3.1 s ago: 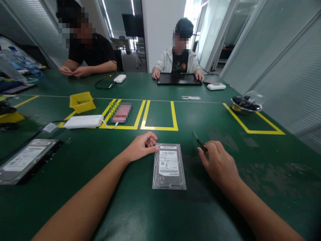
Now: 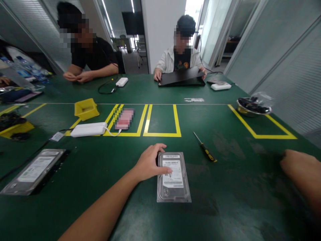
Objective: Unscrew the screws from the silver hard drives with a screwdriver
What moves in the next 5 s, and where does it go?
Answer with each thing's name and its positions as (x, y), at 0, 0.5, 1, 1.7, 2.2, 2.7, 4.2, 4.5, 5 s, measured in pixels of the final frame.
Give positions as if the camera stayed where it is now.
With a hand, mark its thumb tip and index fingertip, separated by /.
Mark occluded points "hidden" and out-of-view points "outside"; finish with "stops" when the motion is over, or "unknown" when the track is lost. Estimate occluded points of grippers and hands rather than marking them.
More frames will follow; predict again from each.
left hand: (172, 172)/(166, 147) (171, 172)/(166, 148) (168, 171)/(165, 147) (165, 149)/(161, 143) (159, 148)/(158, 147) (172, 160)/(175, 158) (162, 153)/(162, 155) (155, 147)/(155, 148) (153, 144)/(154, 144)
right hand: (284, 161)/(282, 165) (285, 160)/(289, 163) (270, 149)/(272, 153) (180, 157)/(178, 159) (179, 161)/(177, 163) (178, 160)/(177, 163) (174, 168)/(170, 160) stops

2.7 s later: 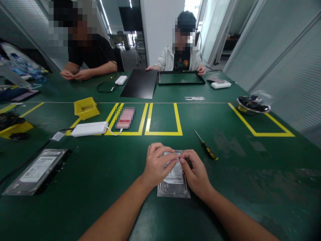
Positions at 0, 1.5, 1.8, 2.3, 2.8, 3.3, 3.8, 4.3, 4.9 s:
left hand: (176, 159)/(179, 156) (166, 152)/(166, 154) (158, 146)/(159, 147) (157, 143)/(157, 143) (159, 143)/(158, 144) (159, 142)/(158, 143) (165, 141)/(164, 141) (182, 149)/(185, 151) (185, 150)/(188, 150)
right hand: (182, 159)/(181, 161) (178, 166)/(174, 158) (176, 168)/(173, 160) (177, 168)/(173, 159) (178, 171)/(174, 159) (183, 172)/(177, 162) (183, 175)/(179, 166) stops

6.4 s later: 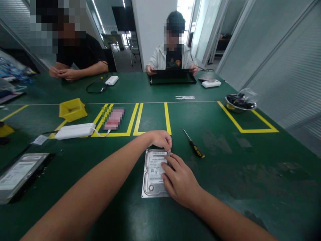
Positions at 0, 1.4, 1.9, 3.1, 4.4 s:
black and yellow screwdriver: (194, 146) (194, 146) (194, 146) (194, 145) (200, 139)
left hand: (168, 152)/(169, 150) (170, 152)/(170, 150) (169, 153)/(170, 150) (166, 160)/(169, 154) (161, 160)/(167, 154)
right hand: (164, 175)/(161, 165) (164, 176)/(160, 166) (164, 176)/(161, 166) (188, 152)/(191, 150) (200, 143)/(202, 140)

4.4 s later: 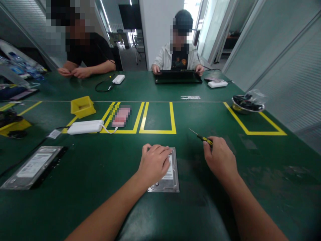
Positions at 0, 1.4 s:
black and yellow screwdriver: (205, 139) (195, 129)
right hand: (206, 142)/(208, 140) (201, 124)/(200, 119)

